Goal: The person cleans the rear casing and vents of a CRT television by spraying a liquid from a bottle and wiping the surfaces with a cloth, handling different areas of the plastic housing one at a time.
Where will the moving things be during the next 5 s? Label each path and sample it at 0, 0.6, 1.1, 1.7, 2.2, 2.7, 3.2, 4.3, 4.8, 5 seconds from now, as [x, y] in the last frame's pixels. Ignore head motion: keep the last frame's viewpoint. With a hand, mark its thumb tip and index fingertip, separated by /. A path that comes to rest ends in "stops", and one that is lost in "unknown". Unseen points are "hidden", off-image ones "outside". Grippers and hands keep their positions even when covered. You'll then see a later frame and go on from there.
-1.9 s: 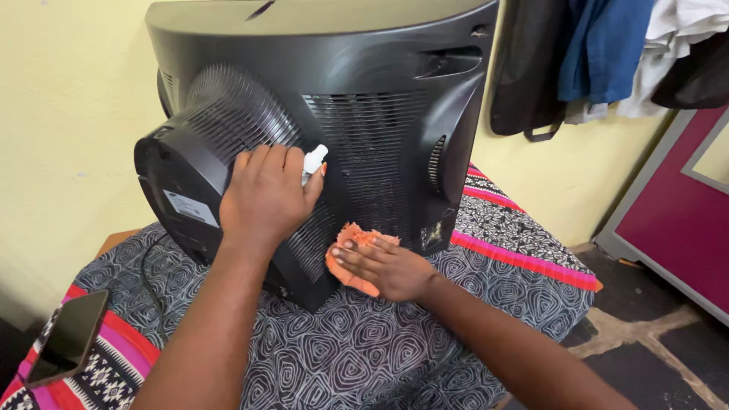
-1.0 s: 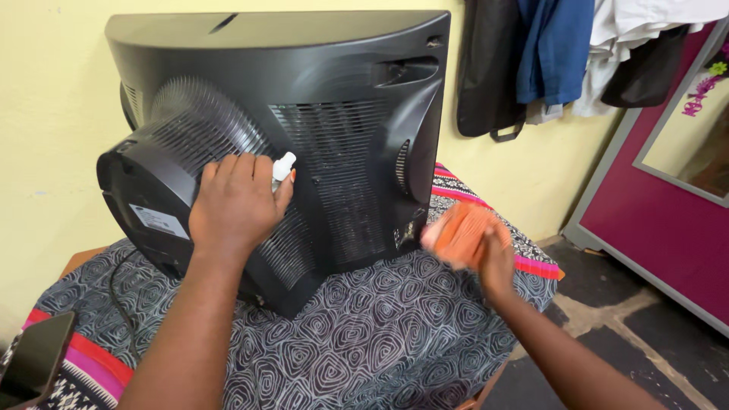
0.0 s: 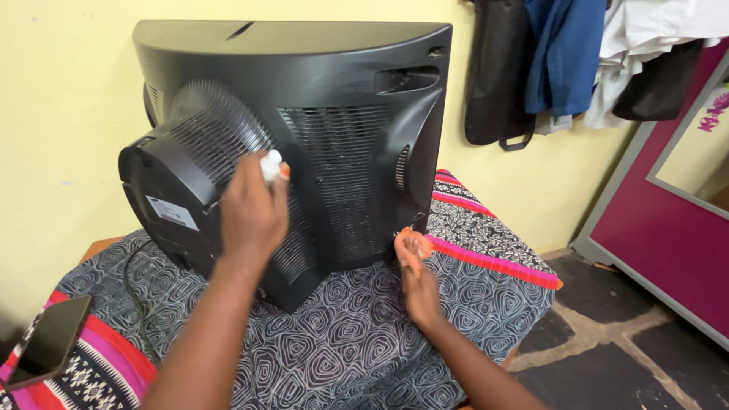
small white spray bottle: [270, 166] [372, 289] [409, 260] [426, 260] [380, 281] [350, 272] [335, 279] stops
orange cleaning cloth: [413, 245] [431, 257] [437, 255] [438, 248] [439, 253] [425, 213] [377, 215] [372, 171] [410, 228] [412, 229]
black CRT television: [296, 157] [296, 157] [296, 157] [296, 157] [296, 157] [275, 152] [272, 159] stops
left hand: [286, 172]/[271, 163] [349, 266]/[380, 289] [419, 247]/[416, 259] [435, 246]/[434, 256] [397, 275]/[383, 281] [365, 265]/[364, 276] [334, 266]/[344, 273] stops
right hand: [404, 260]/[404, 240] [456, 256]/[442, 247] [456, 256]/[441, 246] [455, 255]/[439, 248] [452, 248]/[439, 237] [410, 212]/[434, 196] [350, 236]/[368, 203] [363, 206]/[359, 161] [385, 246]/[402, 215] [392, 240]/[414, 216]

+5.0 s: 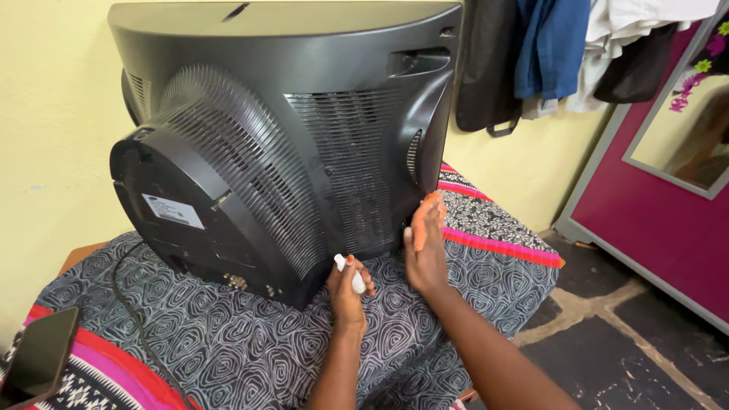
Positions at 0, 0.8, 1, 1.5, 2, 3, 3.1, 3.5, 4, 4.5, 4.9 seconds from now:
small white spray bottle: [351, 274] [338, 278] [332, 282] [335, 285] [339, 284] [326, 288] stops
orange cleaning cloth: [426, 219] [408, 244] [389, 246] [427, 237] [438, 221] [384, 245] [364, 253] [388, 224] [350, 242] [355, 222] [409, 204]
left hand: [348, 258]/[358, 268] [328, 264]/[343, 271] [324, 267]/[339, 272] [333, 265]/[344, 277] [338, 265]/[348, 277] [319, 272]/[335, 279] stops
right hand: [406, 230]/[426, 205] [380, 251]/[414, 235] [358, 265]/[391, 236] [440, 244]/[437, 236] [430, 233]/[432, 228] [374, 261]/[375, 245] [351, 274]/[352, 258] [379, 250]/[385, 226] [346, 261]/[343, 245] [348, 239]/[345, 224] [394, 217]/[398, 203]

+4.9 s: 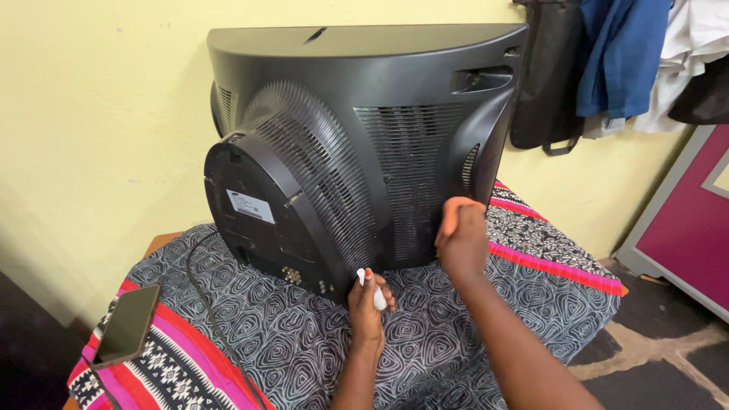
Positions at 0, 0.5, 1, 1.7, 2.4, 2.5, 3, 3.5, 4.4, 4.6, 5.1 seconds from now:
orange cleaning cloth: [459, 213] [391, 222] [409, 199] [437, 183] [452, 144] [446, 142] [433, 182] [478, 225] [458, 133] [397, 135] [409, 133]
right hand: [444, 225]/[448, 212] [383, 240]/[379, 226] [400, 215]/[402, 201] [430, 199]/[431, 185] [447, 161]/[448, 146] [436, 156]/[440, 140] [425, 198]/[428, 187] [471, 231]/[472, 226] [428, 148]/[437, 101] [361, 154]/[363, 109] [385, 167]/[370, 120]

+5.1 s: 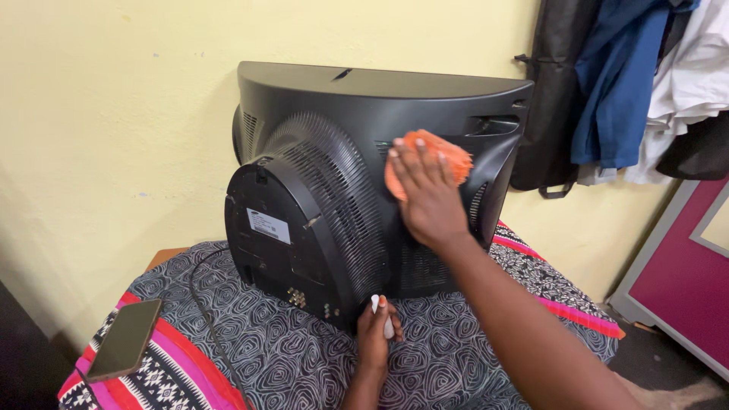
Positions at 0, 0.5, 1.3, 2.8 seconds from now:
small white spray bottle: [384, 318] [385, 319] [380, 318] [399, 314]
orange cleaning cloth: [429, 164] [451, 179] [414, 280] [490, 317]
left hand: [380, 297]/[393, 312] [382, 297]/[394, 313] [374, 298]/[390, 312] [415, 309]/[399, 296]
right hand: [405, 193]/[395, 150] [413, 199]/[419, 160] [406, 318]/[384, 285] [431, 312]/[436, 276]

